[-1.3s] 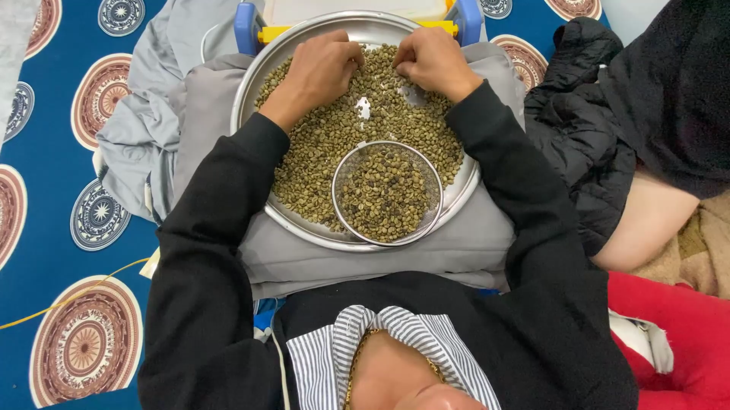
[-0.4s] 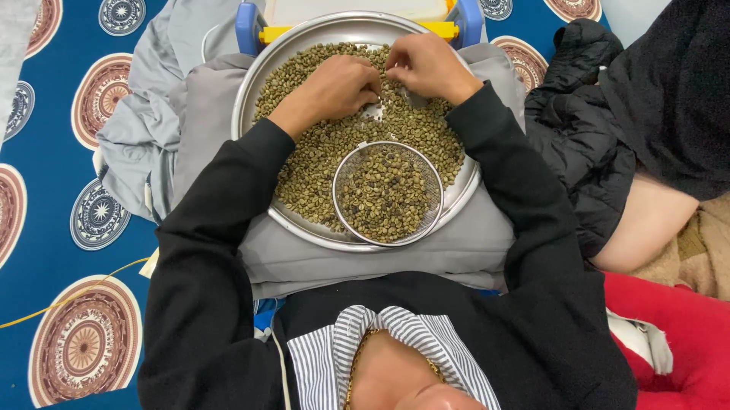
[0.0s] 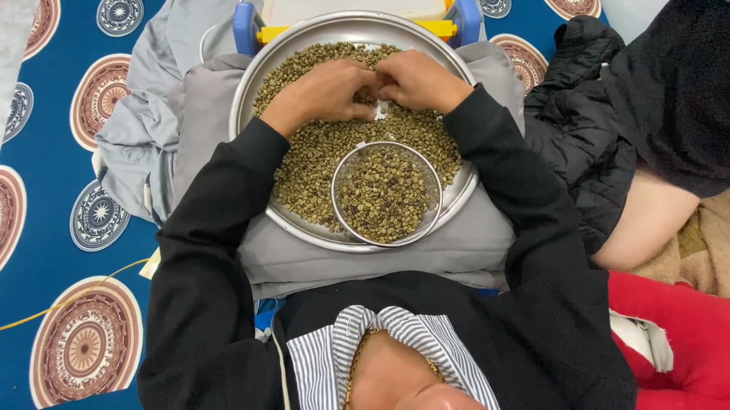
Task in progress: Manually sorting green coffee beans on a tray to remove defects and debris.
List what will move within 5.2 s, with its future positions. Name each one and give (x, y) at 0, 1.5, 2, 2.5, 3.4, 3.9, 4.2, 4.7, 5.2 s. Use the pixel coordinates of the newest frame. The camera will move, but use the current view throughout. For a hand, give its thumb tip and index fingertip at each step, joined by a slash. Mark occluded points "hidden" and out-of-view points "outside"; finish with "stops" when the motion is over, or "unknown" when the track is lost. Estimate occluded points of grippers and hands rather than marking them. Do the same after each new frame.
left hand: (371, 119)/(369, 97) (355, 92)/(358, 93) (361, 96)/(358, 96) (366, 79)/(355, 76) (361, 98)/(361, 93) (363, 97)/(359, 97) (370, 122)/(377, 122) (363, 114)/(369, 105) (376, 124)/(380, 122)
right hand: (388, 92)/(388, 86) (381, 105)/(382, 99) (392, 90)/(386, 87) (381, 93)/(385, 88) (381, 99)/(377, 92) (380, 93)/(386, 88) (396, 131)/(392, 130) (385, 110)/(378, 103) (389, 114)/(387, 106)

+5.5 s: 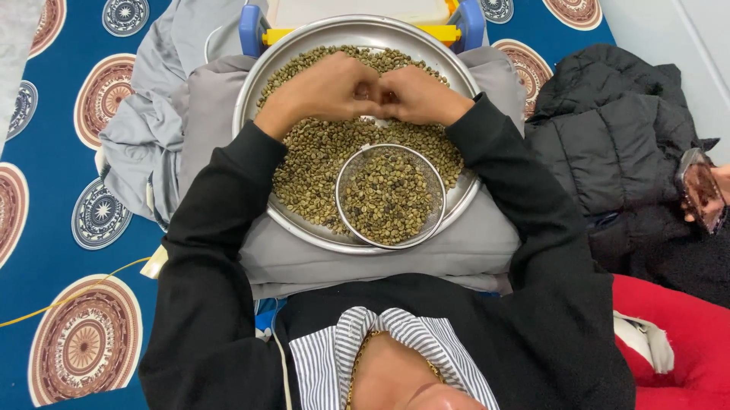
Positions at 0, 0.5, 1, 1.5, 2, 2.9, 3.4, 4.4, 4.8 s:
green coffee beans: (365, 130) (372, 116) (371, 105) (374, 105) (376, 114) (373, 117) (371, 123) (368, 130) (364, 117)
left hand: (373, 117)/(372, 107) (365, 93)/(353, 89) (355, 74)/(354, 76) (361, 88)/(354, 84) (364, 92)/(368, 93) (364, 91)/(366, 92) (373, 109)/(369, 98) (383, 114)/(375, 110) (364, 76)/(365, 77)
right hand: (383, 113)/(385, 107) (385, 90)/(394, 88) (393, 82)/(396, 81) (398, 108)/(398, 101) (403, 88)/(404, 85) (387, 94)/(390, 91) (393, 99)/(392, 95) (392, 102)/(387, 102) (381, 116)/(382, 95)

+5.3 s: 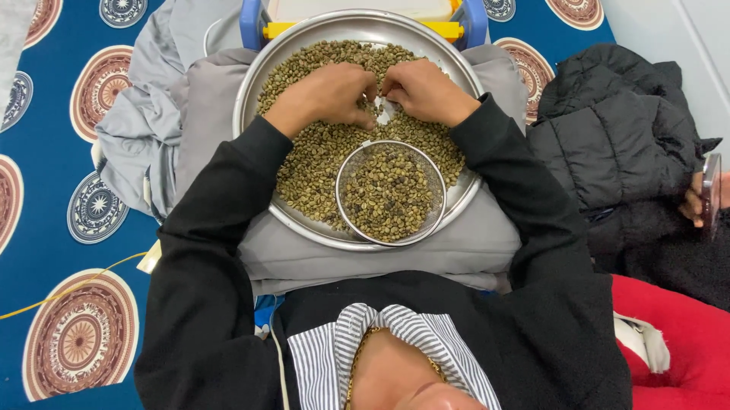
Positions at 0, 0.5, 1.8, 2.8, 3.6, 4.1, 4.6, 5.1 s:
green coffee beans: (365, 130) (362, 116) (357, 134) (370, 109) (370, 106) (371, 108) (371, 118) (371, 121)
left hand: (368, 130)/(365, 98) (363, 74)/(365, 72) (373, 117)/(367, 115) (363, 83)/(362, 81) (353, 77)/(365, 79) (359, 85)/(361, 87) (367, 92)/(370, 94) (385, 94)/(383, 92)
right hand: (395, 95)/(391, 92) (382, 120)/(379, 99) (391, 145)/(378, 137) (393, 102)/(398, 96) (402, 87)/(397, 82) (391, 104)/(396, 93) (398, 90)/(397, 89) (399, 91)/(396, 88)

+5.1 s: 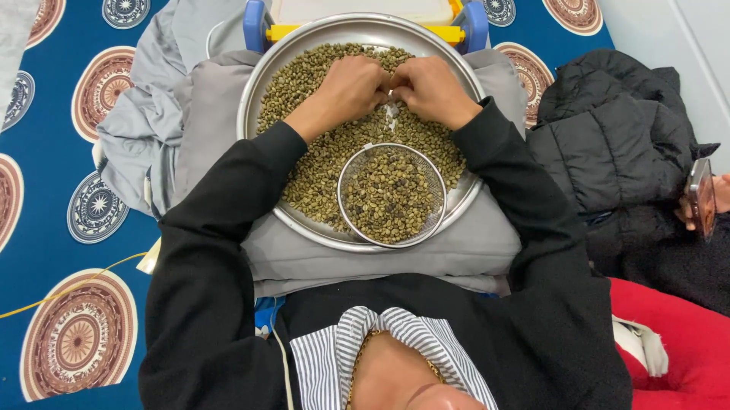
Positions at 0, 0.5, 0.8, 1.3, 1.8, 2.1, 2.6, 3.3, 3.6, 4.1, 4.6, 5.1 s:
green coffee beans: (372, 121) (348, 142) (369, 104) (371, 106) (372, 104) (373, 106) (373, 113) (372, 115) (339, 146) (366, 125) (366, 114) (373, 118)
left hand: (386, 94)/(384, 92) (390, 145)/(399, 140) (352, 110)/(330, 93) (374, 79)/(360, 77) (369, 72)/(347, 71) (367, 79)/(351, 75) (365, 87)/(366, 90) (372, 85)/(368, 85) (390, 158)/(407, 152) (372, 102)/(366, 100) (365, 74)/(361, 78) (366, 109)/(366, 94)
right hand: (400, 91)/(397, 88) (410, 121)/(405, 120) (384, 117)/(387, 92) (395, 81)/(402, 77) (428, 78)/(437, 79) (413, 106)/(413, 100) (398, 99)/(412, 95) (407, 87)/(408, 82) (406, 95)/(401, 88) (404, 132)/(390, 116) (381, 119)/(381, 86) (398, 93)/(406, 90)

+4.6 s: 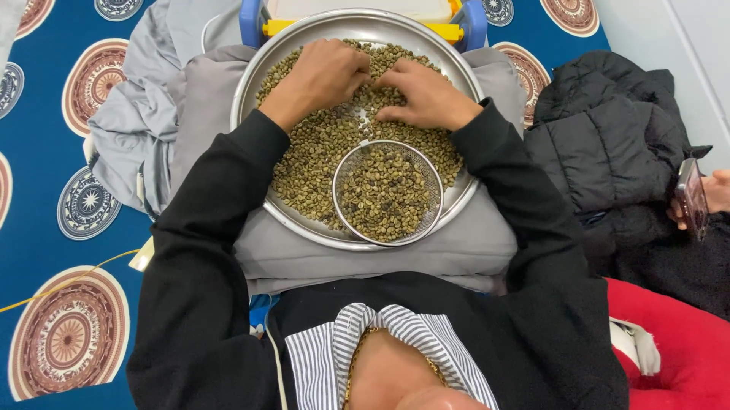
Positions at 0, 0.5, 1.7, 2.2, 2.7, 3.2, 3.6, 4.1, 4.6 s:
green coffee beans: (363, 112) (370, 116) (354, 101) (368, 104) (368, 103) (369, 127) (370, 104) (361, 109) (367, 107)
left hand: (362, 72)/(358, 75) (362, 107)/(362, 92) (308, 108)/(299, 80) (356, 72)/(354, 69) (345, 71)/(355, 59) (380, 113)/(381, 110) (352, 118)/(354, 83) (355, 68)/(344, 64) (346, 69)/(352, 70)
right hand: (378, 118)/(378, 84) (395, 91)/(403, 89) (376, 117)/(373, 68) (381, 81)/(386, 72) (384, 79)/(390, 75) (387, 92)/(394, 92) (392, 179)/(383, 172) (374, 121)/(368, 99) (388, 91)/(380, 74)

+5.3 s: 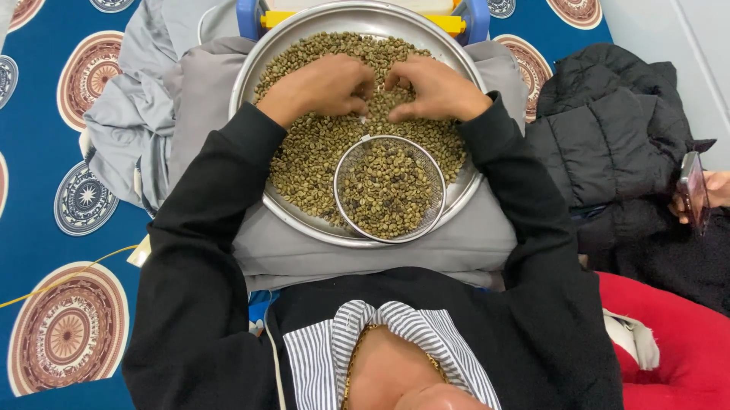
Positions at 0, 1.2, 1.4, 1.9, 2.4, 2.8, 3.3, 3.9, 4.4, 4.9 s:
green coffee beans: (372, 114) (368, 100) (369, 100) (372, 111) (367, 102) (367, 109) (366, 106) (371, 103) (368, 94) (364, 93)
left hand: (364, 113)/(357, 102) (349, 74)/(347, 72) (347, 72)/(347, 74) (359, 89)/(361, 90) (332, 141)/(340, 96) (364, 80)/(355, 81) (356, 79)/(349, 71) (330, 127)/(332, 95) (341, 96)/(354, 91) (351, 58)/(353, 57)
right hand: (393, 123)/(392, 89) (389, 87)/(398, 80) (391, 86)/(398, 80) (392, 95)/(395, 89) (391, 103)/(394, 96) (381, 94)/(386, 92) (380, 100)/(381, 99) (423, 132)/(421, 93) (385, 110)/(380, 95) (383, 80)/(385, 73)

